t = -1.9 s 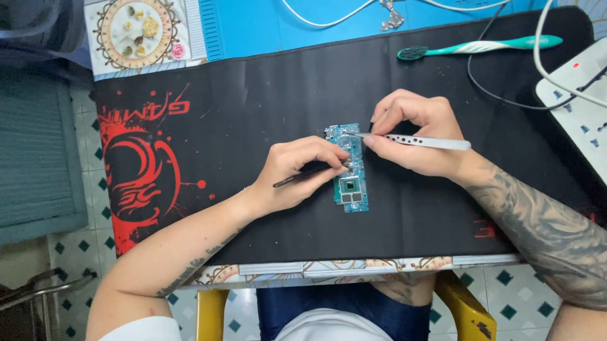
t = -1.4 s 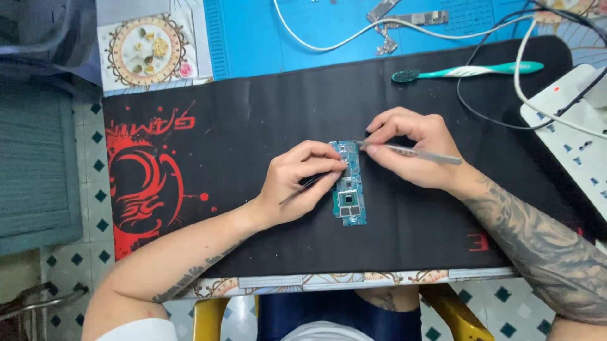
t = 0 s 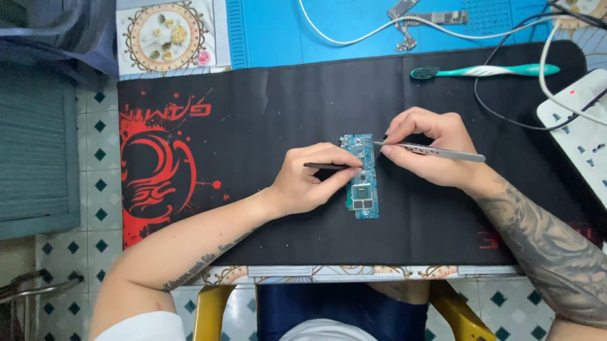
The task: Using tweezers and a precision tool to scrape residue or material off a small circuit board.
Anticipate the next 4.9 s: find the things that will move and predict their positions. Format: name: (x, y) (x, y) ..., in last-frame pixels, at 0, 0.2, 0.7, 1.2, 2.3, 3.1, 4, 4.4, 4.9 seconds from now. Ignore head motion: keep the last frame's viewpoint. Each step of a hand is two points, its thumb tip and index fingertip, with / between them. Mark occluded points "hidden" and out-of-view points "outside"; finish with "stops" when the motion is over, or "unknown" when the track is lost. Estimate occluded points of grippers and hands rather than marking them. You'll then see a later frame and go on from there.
silver tweezers: (427, 151) (432, 158) (426, 170) stops
left hand: (354, 167)/(360, 162) (356, 174)/(363, 176) (351, 171)/(356, 174) stops
right hand: (388, 146)/(389, 141) (385, 158)/(394, 160) (386, 179)/(396, 180) stops

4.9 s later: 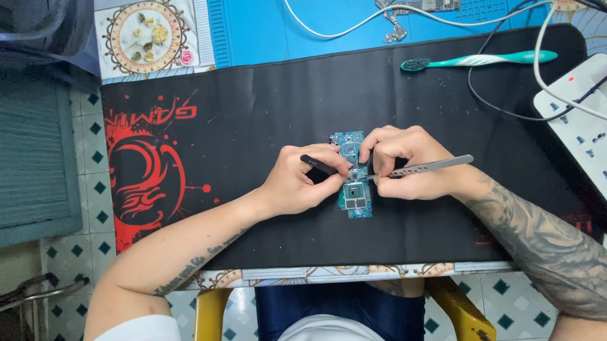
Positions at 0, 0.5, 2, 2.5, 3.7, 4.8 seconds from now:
silver tweezers: (417, 169) (417, 169) (418, 170) (419, 168) (428, 151) (380, 159)
right hand: (377, 179)/(385, 183) (375, 180)/(383, 184) (374, 179)/(384, 185) (375, 177)/(385, 183) (387, 136)/(371, 137) (357, 192)/(343, 140)

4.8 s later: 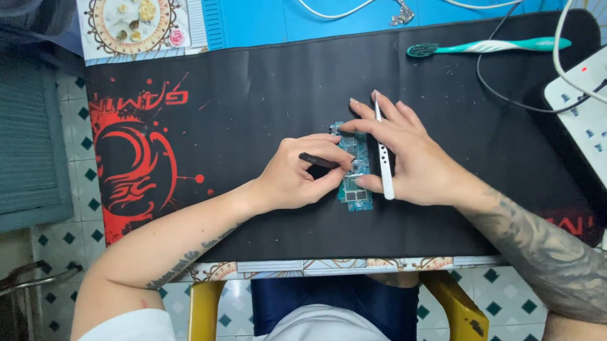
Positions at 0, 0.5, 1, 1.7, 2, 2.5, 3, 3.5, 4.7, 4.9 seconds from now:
silver tweezers: (383, 150) (375, 147) (377, 148) (399, 138) (409, 134) (426, 158) (419, 169) (412, 181) (411, 197) (418, 194)
right hand: (359, 184)/(345, 129) (353, 181)/(340, 132) (352, 187)/(342, 128) (399, 110)/(379, 86) (387, 127)/(376, 108) (375, 161)/(383, 161) (373, 180)/(380, 185) (364, 179)/(372, 186) (363, 183)/(381, 194) (367, 181)/(384, 194)

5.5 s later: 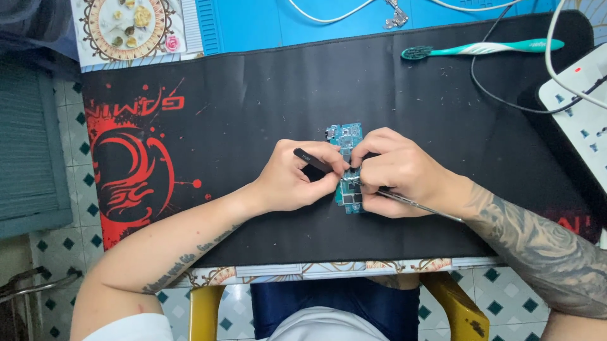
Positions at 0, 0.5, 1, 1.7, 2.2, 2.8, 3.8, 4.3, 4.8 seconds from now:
silver tweezers: (408, 202) (406, 206) (406, 205) (405, 208) (404, 206) (406, 207) (397, 223) (402, 212) (405, 214)

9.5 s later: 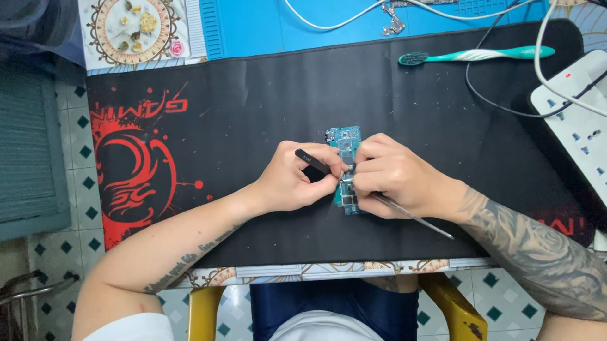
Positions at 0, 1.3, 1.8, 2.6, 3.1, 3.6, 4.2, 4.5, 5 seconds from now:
silver tweezers: (402, 209) (400, 209) (413, 175) (428, 169) (395, 206) stops
right hand: (352, 188)/(376, 198) (351, 188)/(373, 198) (368, 171)/(370, 174) (383, 148)/(403, 167) (359, 195)/(376, 205) stops

